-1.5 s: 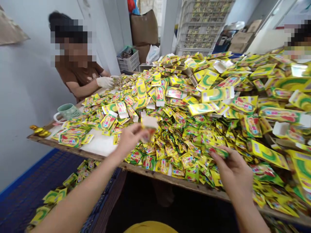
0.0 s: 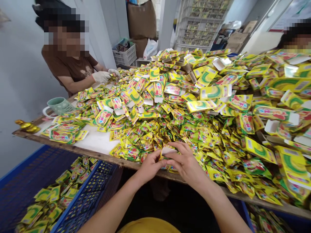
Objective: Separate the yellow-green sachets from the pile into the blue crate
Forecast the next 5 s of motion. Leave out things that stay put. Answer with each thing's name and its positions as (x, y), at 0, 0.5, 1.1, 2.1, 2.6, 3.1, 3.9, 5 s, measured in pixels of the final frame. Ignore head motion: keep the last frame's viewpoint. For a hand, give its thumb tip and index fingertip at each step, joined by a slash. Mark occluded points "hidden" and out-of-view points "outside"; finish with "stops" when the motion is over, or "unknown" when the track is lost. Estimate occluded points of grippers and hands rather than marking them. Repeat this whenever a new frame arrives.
green-yellow sachet bunch: hidden hidden hidden hidden (190, 169) (203, 166) (194, 162) (177, 148)
small yellow-green carton: hidden hidden hidden hidden hidden hidden (136, 114) (170, 157)
left hand: (170, 160)/(171, 154) (167, 152)/(167, 148) (167, 152)/(170, 151) unknown
right hand: (170, 158)/(166, 157) (172, 153)/(168, 150) (169, 152)/(169, 151) (184, 168)/(189, 163) (199, 170)/(194, 164) (207, 167)/(209, 166) (191, 162)/(193, 165) (181, 153)/(178, 146)

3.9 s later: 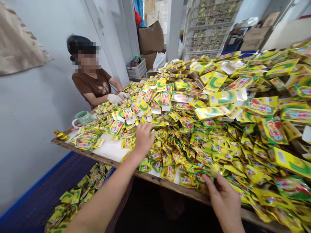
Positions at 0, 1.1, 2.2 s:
green-yellow sachet bunch: (206, 176) (183, 159) hidden
small yellow-green carton: (144, 124) (177, 168) (176, 172)
left hand: (156, 135)/(158, 129) (182, 172)/(181, 148) (174, 169)/(178, 164)
right hand: (203, 176)/(206, 180) (188, 164)/(185, 158) (178, 168)/(175, 165)

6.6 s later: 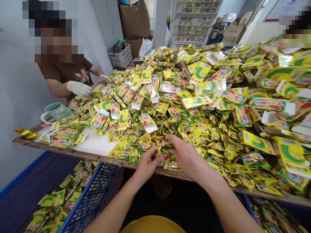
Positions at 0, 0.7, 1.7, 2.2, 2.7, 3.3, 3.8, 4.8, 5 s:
small yellow-green carton: (159, 153) (160, 158) (162, 159) (136, 150) hidden hidden hidden hidden hidden
green-yellow sachet bunch: hidden hidden hidden (190, 130) (195, 137) (195, 143) (179, 146) (183, 139) (179, 145)
small yellow-green carton: (147, 122) (147, 122) (147, 122) (147, 122) (147, 122) (147, 122) (147, 122) (175, 152) (172, 150)
left hand: (165, 158)/(164, 154) (158, 156)/(161, 151) (161, 155)/(163, 150) (134, 149)/(131, 140) unknown
right hand: (174, 151)/(165, 147) (166, 156)/(165, 155) (168, 153)/(164, 149) (191, 134)/(185, 127) (195, 135)/(199, 137) (199, 144)/(201, 146) (181, 148)/(184, 148) (182, 141)/(182, 139) (177, 146)/(175, 145)

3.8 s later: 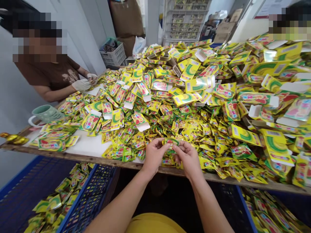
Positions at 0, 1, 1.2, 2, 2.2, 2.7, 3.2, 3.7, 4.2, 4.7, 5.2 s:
green-yellow sachet bunch: (171, 142) (174, 135) (171, 141) hidden hidden hidden hidden hidden hidden hidden hidden
small yellow-green carton: (140, 121) (167, 148) (165, 147) (157, 151) (158, 152) (161, 155) (160, 153) (160, 155) (154, 154) hidden hidden
green-yellow sachet bunch: hidden hidden hidden hidden hidden hidden hidden hidden (180, 140) (179, 141) (152, 154)
left hand: (171, 143)/(168, 139) (170, 152)/(164, 145) (169, 151)/(163, 146) (163, 157)/(165, 150) (163, 155)/(164, 149) (159, 155)/(163, 145) (160, 145)/(162, 143) (161, 148)/(162, 147) (150, 149)/(152, 144) (96, 159)/(94, 162) (146, 146)/(146, 151)
right hand: (173, 145)/(176, 145) (173, 137)/(172, 135) (169, 142)/(167, 142) (158, 157)/(157, 155) (161, 153)/(159, 152) (164, 151)/(165, 145) (164, 145)/(163, 143) (162, 151)/(166, 148) (179, 143)/(177, 139) (175, 143)/(182, 138) (157, 154)/(155, 148)

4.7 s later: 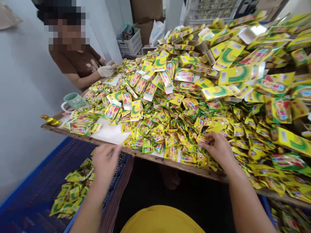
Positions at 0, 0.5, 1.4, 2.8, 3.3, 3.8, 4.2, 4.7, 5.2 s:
green-yellow sachet bunch: (203, 139) (176, 151) (194, 163) hidden hidden hidden hidden hidden hidden
small yellow-green carton: (218, 92) (218, 92) (222, 89) (179, 147) (180, 151) (179, 150) (181, 151) stops
left hand: (119, 148)/(117, 150) (169, 142)/(168, 146) (220, 102)/(222, 86) (185, 154)/(186, 146) (181, 147)/(184, 142) (181, 143)/(181, 140) (181, 146)/(183, 142) (184, 145)/(185, 145) (183, 145)/(182, 143)
right hand: (198, 141)/(206, 137) (182, 151)/(179, 144) (200, 169)/(189, 161) (177, 156)/(179, 152) (185, 147)/(180, 142) (183, 142)/(182, 142) (185, 147)/(184, 145) (187, 147)/(185, 145) (186, 144)/(185, 145)

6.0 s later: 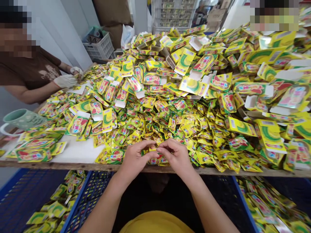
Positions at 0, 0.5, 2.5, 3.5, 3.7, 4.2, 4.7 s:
green-yellow sachet bunch: hidden hidden (193, 132) (184, 136) (174, 142) (166, 148) (156, 149)
small yellow-green carton: hidden hidden hidden hidden (166, 149) (160, 154) (153, 157)
left hand: (157, 154)/(157, 147) (157, 157)/(154, 147) (106, 140)/(107, 136) unknown
right hand: (159, 148)/(159, 150) (155, 145)/(156, 146) (189, 131)/(195, 129) (181, 136)/(181, 139) (174, 142)/(180, 150) (169, 148)/(164, 146) (157, 148)/(156, 148)

